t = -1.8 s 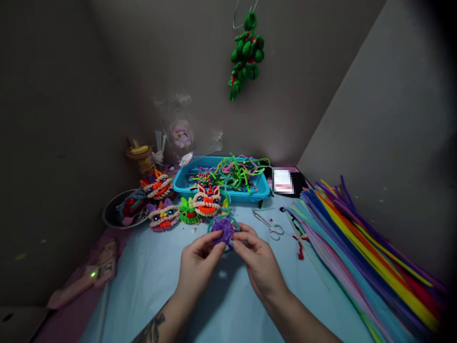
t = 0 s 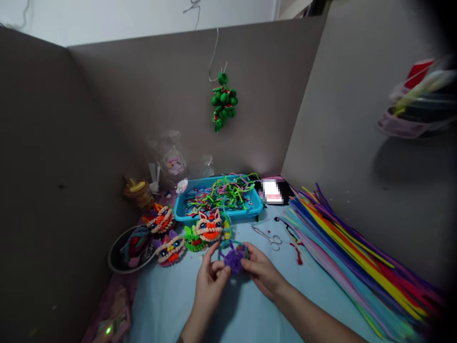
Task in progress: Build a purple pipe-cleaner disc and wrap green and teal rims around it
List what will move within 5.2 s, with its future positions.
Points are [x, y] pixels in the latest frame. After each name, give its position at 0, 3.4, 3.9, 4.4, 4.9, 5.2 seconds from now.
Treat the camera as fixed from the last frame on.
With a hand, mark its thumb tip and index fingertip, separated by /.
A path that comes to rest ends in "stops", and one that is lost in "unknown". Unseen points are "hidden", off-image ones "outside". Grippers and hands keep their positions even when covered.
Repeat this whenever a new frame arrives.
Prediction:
purple pipe-cleaner disc with teal rim: [233, 259] hidden hidden [222, 259] [220, 243] [224, 242]
short pink pipe cleaner: hidden hidden [192, 177] [237, 211] [241, 234] [238, 251]
right hand: [240, 262]/[237, 250] [194, 207]/[194, 205] [188, 177]/[191, 178] [230, 210]/[232, 209] [240, 240]/[239, 240] [242, 251]/[237, 254]

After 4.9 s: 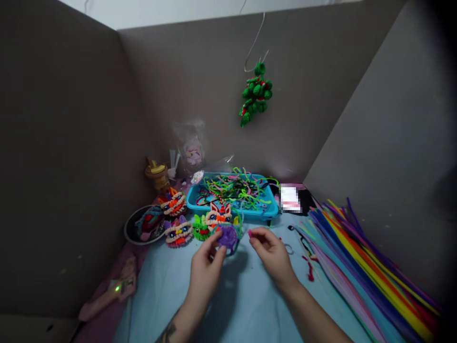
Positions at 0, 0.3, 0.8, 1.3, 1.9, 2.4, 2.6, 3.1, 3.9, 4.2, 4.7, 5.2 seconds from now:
purple pipe-cleaner disc with teal rim: [228, 237] [232, 237] [235, 240] [238, 245] [233, 239] [235, 239] [236, 241] [238, 243] [240, 248] [239, 248] stops
short pink pipe cleaner: [251, 233] [245, 250] [241, 251] [244, 256] [248, 260] [242, 258] [243, 253] [244, 255] [243, 259] stops
left hand: [227, 247]/[222, 234] [231, 245]/[228, 233] [232, 248]/[227, 236] [235, 251]/[230, 242] [231, 249]/[227, 242] [233, 255]/[232, 248] [234, 250]/[228, 243] [236, 251]/[230, 244] [240, 257]/[233, 247] [242, 259]/[232, 248] [240, 261]/[232, 250] [238, 260]/[230, 250]
right hand: [250, 239]/[248, 238] [249, 250]/[244, 252] [246, 255]/[240, 253] [246, 257]/[241, 256] [248, 258]/[245, 264] [243, 258]/[246, 265] [246, 254]/[246, 261] [248, 253]/[242, 255] [249, 254]/[242, 256] [249, 256]/[242, 256] stops

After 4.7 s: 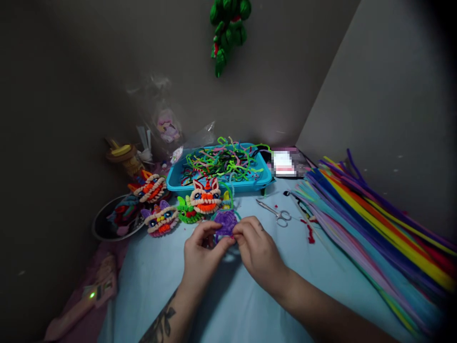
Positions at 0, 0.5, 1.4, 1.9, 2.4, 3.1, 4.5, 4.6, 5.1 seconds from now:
short pink pipe cleaner: [233, 236] [233, 237] [234, 236] [234, 237] [233, 237] [240, 235] [243, 233] stops
left hand: [231, 238]/[220, 228] [228, 238]/[218, 228] [229, 237]/[217, 229] [229, 237]/[218, 227] [229, 237]/[218, 229] [224, 234]/[216, 226] [221, 233]/[220, 229] [221, 233]/[220, 229] [226, 234]/[222, 230]
right hand: [241, 233]/[233, 236] [239, 232]/[234, 237] [241, 233]/[234, 235] [241, 232]/[234, 235] [239, 234]/[233, 236] [232, 234]/[229, 232] [232, 233]/[231, 236] stops

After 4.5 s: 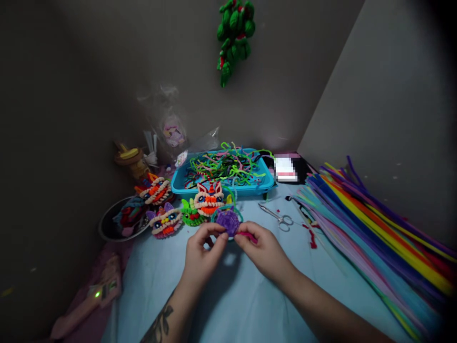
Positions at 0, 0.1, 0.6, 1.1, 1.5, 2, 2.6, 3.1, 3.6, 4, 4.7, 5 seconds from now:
short pink pipe cleaner: [246, 235] [247, 235] [250, 236] [246, 236] [244, 236] [238, 231] [248, 230] [236, 235] [234, 232] [235, 235] [235, 231] [235, 231]
left hand: [225, 235]/[224, 231] [224, 235]/[224, 232] [229, 236]/[226, 232] [228, 235]/[222, 232] [230, 235]/[222, 230] [233, 237]/[223, 234] [230, 234]/[220, 227] [231, 232]/[215, 227] [231, 236]/[227, 228] stops
right hand: [236, 235]/[234, 238] [236, 235]/[234, 239] [238, 234]/[240, 242] [238, 233]/[236, 240] [237, 233]/[235, 239] [242, 227]/[239, 231] [241, 226]/[242, 233] [239, 230]/[239, 236] [239, 228]/[237, 235] [240, 228]/[238, 235] [242, 226]/[237, 227] [243, 227]/[238, 229]

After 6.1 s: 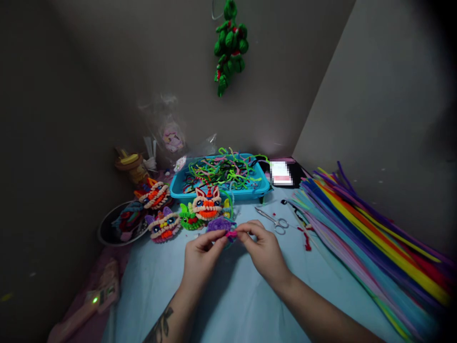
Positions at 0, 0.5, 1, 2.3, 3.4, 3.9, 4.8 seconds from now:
short pink pipe cleaner: [232, 234] [234, 235] [237, 234] [234, 234] [242, 239] [235, 232] [238, 231]
right hand: [238, 231]/[234, 234] [234, 236]/[235, 234] [233, 243]/[234, 225] [239, 230]/[239, 236] [236, 232]/[239, 243] [236, 233]/[236, 239] [243, 222]/[245, 221]

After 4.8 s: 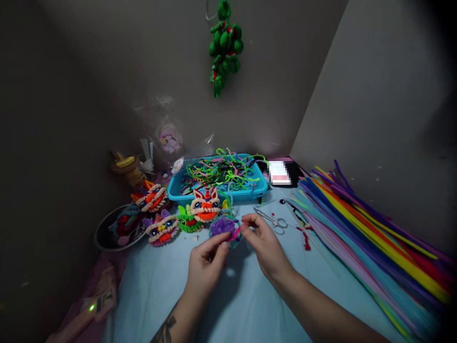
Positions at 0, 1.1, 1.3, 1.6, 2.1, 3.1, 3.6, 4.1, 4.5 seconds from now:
short pink pipe cleaner: [236, 232] [236, 234] [236, 235] [235, 234] [237, 231] [236, 238] [225, 236] stops
left hand: [228, 244]/[230, 235] [229, 243]/[226, 233] [230, 243]/[227, 234] [229, 243]/[226, 234] [228, 244]/[228, 237] [227, 244]/[223, 233] [226, 242]/[219, 236] [226, 247]/[223, 247] [226, 242]/[221, 244]
right hand: [242, 224]/[244, 222] [236, 231]/[237, 241] [238, 231]/[234, 240] [237, 230]/[234, 239] [240, 228]/[239, 236] [240, 223]/[243, 231] [236, 238]/[230, 238] [236, 240]/[231, 243] [236, 236]/[234, 238]

